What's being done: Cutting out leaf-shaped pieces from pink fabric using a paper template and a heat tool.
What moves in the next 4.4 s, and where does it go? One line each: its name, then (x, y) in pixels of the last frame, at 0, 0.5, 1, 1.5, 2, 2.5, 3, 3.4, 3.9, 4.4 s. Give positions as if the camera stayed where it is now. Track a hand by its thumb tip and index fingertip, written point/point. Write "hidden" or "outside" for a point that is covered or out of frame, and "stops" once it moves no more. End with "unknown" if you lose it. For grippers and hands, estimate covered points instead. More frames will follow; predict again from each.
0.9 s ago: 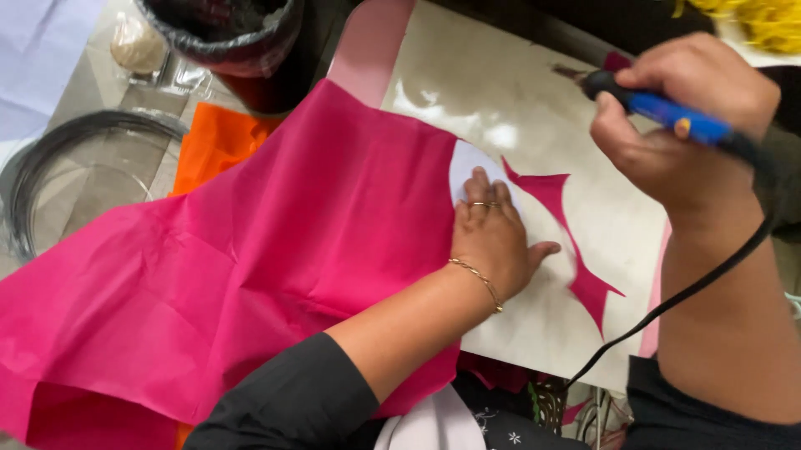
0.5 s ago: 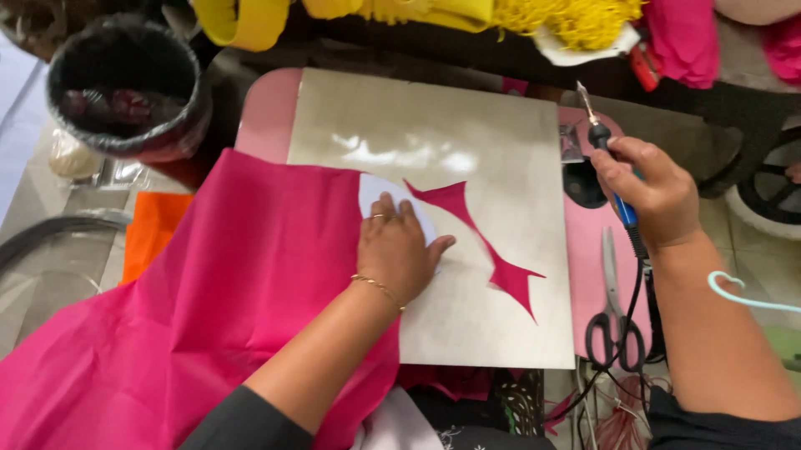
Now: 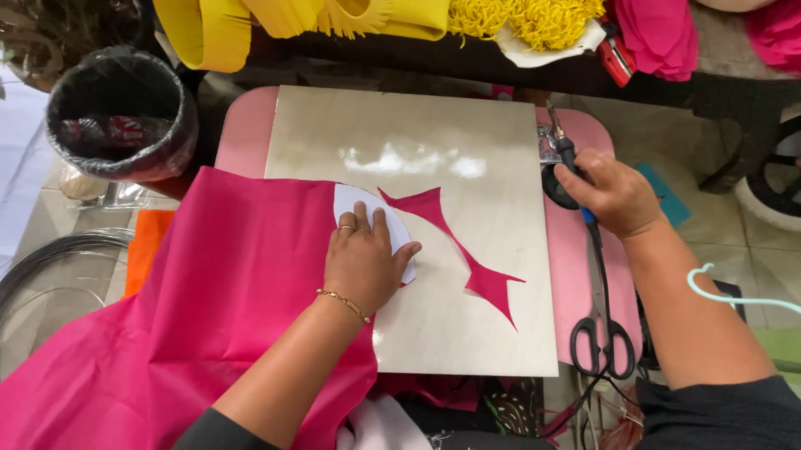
blue and black soldering iron: (579, 194) (555, 185) (559, 201) stops
large pink fabric sheet: (219, 312) (219, 312) (219, 312) (180, 361) (152, 388) (153, 418) outside stops
white paper leaf template: (373, 219) (373, 219) (383, 229) (382, 228) (378, 226) (392, 269) (488, 358) (504, 365) (246, 156) (323, 237)
pink fabric leaf cutout: hidden hidden hidden hidden hidden hidden outside outside (468, 402) outside
left hand: (415, 247)/(376, 212) (408, 245)/(376, 216) (361, 253)/(351, 221) (303, 268)/(283, 226) (288, 311)/(273, 265) (244, 437)/(236, 372) outside outside (203, 265)/(212, 254) (299, 263)/(292, 288)
right hand: (582, 168)/(560, 170) (533, 192)/(519, 182) (378, 254)/(372, 237) (381, 254)/(376, 237) (377, 254)/(372, 239) (388, 364)/(388, 319) outside/(542, 446) outside (511, 430)/(539, 396) outside

